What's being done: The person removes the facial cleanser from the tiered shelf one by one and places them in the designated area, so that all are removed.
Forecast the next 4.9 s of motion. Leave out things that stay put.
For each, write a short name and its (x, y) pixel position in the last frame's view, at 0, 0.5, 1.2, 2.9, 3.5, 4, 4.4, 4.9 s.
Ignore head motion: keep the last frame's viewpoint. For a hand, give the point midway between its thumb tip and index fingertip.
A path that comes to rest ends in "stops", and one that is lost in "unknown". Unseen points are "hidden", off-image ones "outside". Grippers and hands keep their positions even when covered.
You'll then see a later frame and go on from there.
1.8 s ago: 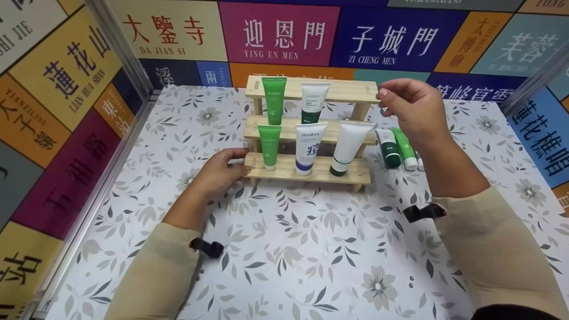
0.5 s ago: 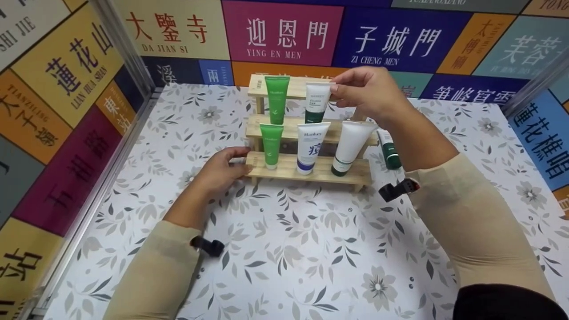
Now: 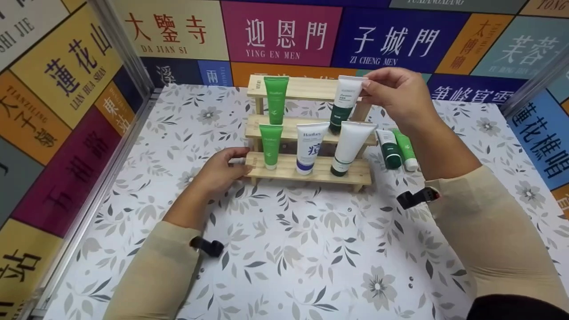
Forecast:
white and dark green cleanser tube: (343, 105) (384, 105) (448, 132) (453, 151) stops
right hand: (366, 79) (410, 78) (471, 100) (468, 128) (475, 131) (472, 114) (451, 99) (420, 82)

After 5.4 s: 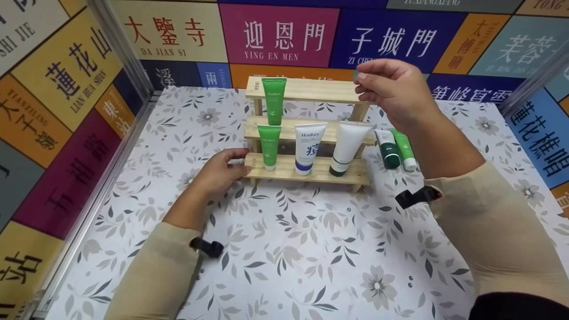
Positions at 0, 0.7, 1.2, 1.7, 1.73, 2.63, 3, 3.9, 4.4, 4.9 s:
bright green cleanser tube: (274, 100) (274, 100) (275, 100) (290, 94) (293, 94) (384, 91) (405, 113) (411, 161) (400, 181) (397, 186)
right hand: (363, 71) (298, 72) (287, 84) (307, 76) (311, 74) (408, 67) (430, 89) (430, 138) (415, 155) (409, 161)

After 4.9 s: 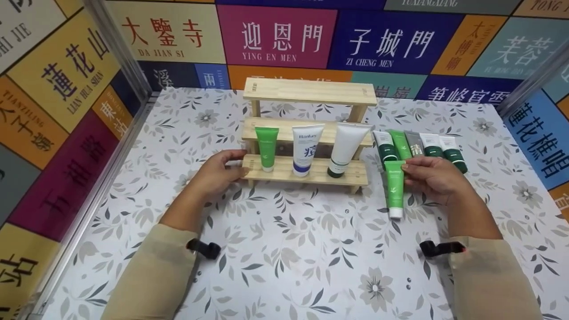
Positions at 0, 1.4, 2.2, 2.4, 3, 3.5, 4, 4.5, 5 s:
large white tube with dark green cap: (345, 149) (345, 149) (345, 149) (345, 149) (345, 150) (351, 149) (381, 152) (415, 165) (425, 182)
right hand: (407, 162) (404, 161) (377, 140) (370, 139) (359, 139) (365, 135) (397, 136) (431, 147) (439, 164)

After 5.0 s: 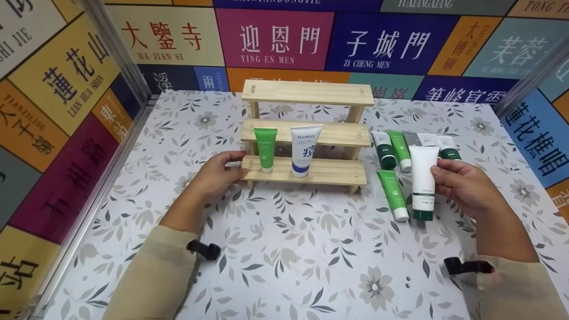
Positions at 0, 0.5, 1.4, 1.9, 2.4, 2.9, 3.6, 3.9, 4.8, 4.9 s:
large white tube with dark green cap: (423, 181) (421, 194) (416, 199) stops
right hand: (436, 163) (430, 176) (421, 180) (425, 182) (431, 177) (418, 157) (375, 144) (358, 135) (324, 133) (320, 136)

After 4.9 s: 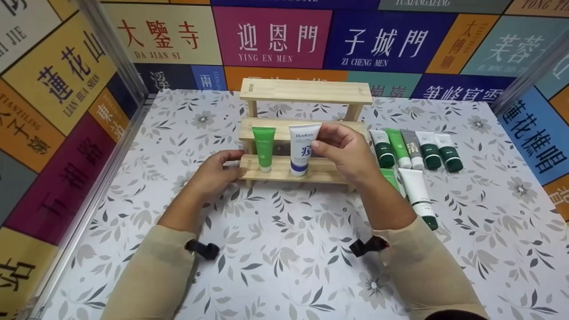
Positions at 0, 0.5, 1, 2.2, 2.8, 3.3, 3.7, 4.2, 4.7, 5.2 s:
white and blue cleanser tube: (301, 149) (301, 150) (302, 150) (382, 156) (430, 159) (452, 175) (448, 191) (443, 198) stops
right hand: (319, 134) (315, 137) (316, 137) (400, 139) (450, 142) (465, 153) (458, 172) (448, 176) (450, 178) (454, 168)

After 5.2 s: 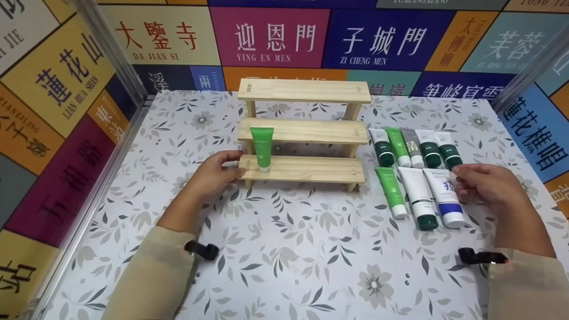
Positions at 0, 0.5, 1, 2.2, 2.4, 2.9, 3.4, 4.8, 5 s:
bright green cleanser tube: (262, 148) (262, 148) (262, 148) (262, 148) (262, 148) (262, 148) (263, 148) (360, 153) (383, 152)
right hand: (454, 166) (424, 151) (367, 147) (290, 135) (282, 133) (277, 136) (274, 139) (375, 140) (398, 140)

